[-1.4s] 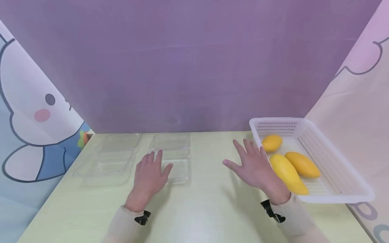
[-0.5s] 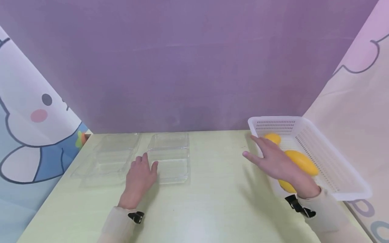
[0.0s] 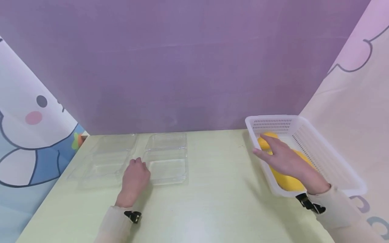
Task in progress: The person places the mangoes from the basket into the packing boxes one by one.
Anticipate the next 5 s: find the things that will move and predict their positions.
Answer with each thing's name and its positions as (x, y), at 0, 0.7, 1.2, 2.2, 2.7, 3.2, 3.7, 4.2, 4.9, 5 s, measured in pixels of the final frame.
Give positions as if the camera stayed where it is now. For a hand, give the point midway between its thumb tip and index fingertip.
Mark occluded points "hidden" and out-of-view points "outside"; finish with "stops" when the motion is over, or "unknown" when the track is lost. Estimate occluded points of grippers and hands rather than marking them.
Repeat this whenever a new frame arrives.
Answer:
large yellow mango: (285, 179) (285, 179) (285, 179) (285, 179) (278, 170) (278, 170) (278, 171) (277, 166) (280, 160) (279, 159)
clear plastic clamshell box: (166, 159) (168, 159) (173, 159) (181, 160) (182, 160) (182, 161) stops
left hand: (141, 165) (142, 163) (148, 165) (158, 165) (158, 165) (158, 165) (159, 165) stops
right hand: (256, 142) (270, 146) (277, 150) (275, 162) (276, 163) (275, 167) (274, 166) (275, 161) (279, 155) (279, 154)

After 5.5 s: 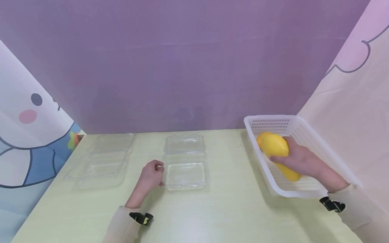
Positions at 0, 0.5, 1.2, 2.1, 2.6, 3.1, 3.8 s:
large yellow mango: (280, 155) (274, 154) (264, 153) (246, 152) (239, 151) (231, 152) (216, 154)
clear plastic clamshell box: (185, 161) (187, 162) (190, 163) (193, 164) (194, 164) stops
left hand: (162, 166) (165, 168) (168, 169) (170, 171) (172, 171) stops
right hand: (275, 149) (269, 146) (257, 145) (241, 144) (233, 145) (225, 145) (211, 147)

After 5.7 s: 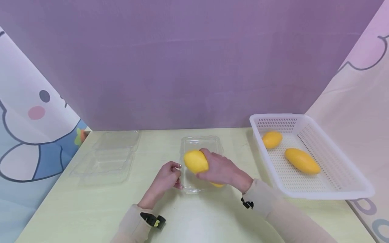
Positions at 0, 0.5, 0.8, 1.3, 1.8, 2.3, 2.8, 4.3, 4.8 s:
right hand: (196, 164) (195, 168) (195, 171) (196, 172) (198, 168) (201, 161) (206, 151) (221, 149) (221, 149)

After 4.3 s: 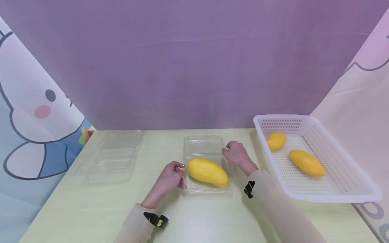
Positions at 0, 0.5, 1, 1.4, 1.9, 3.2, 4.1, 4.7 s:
right hand: (224, 150) (224, 150) (225, 148) (225, 145) (226, 140) (229, 127) (230, 126) (231, 135)

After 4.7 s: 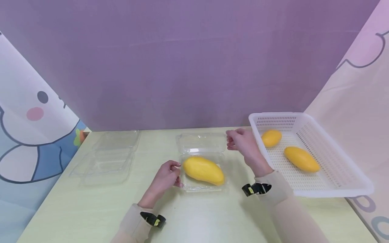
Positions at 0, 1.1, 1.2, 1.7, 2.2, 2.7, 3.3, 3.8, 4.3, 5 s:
clear plastic clamshell box: (202, 163) (203, 169) stops
right hand: (226, 134) (228, 155) (227, 157) (226, 165) (225, 167) (225, 168) (225, 170) (226, 177) (226, 183) (226, 187)

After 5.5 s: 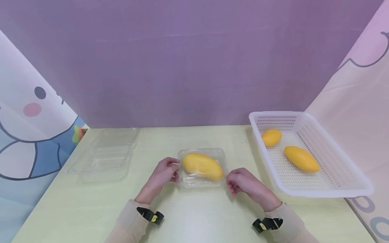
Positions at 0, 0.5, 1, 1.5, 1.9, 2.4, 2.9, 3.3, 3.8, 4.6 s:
large yellow mango: (202, 166) (203, 163) (204, 162) (204, 160) (205, 160) (206, 159) (208, 159) (209, 158) (212, 156) (215, 153)
clear plastic clamshell box: (202, 167) (203, 165) (204, 164) (205, 162) (205, 161) (206, 160) (209, 160) (211, 160) (213, 158) (217, 154)
left hand: (177, 166) (178, 169) (181, 169) (182, 168) (182, 167) (184, 166) (188, 166) (189, 166) (184, 163) (163, 157)
right hand: (227, 184) (226, 179) (227, 178) (227, 177) (227, 176) (227, 158) (204, 158) (199, 160) (202, 158) (206, 155)

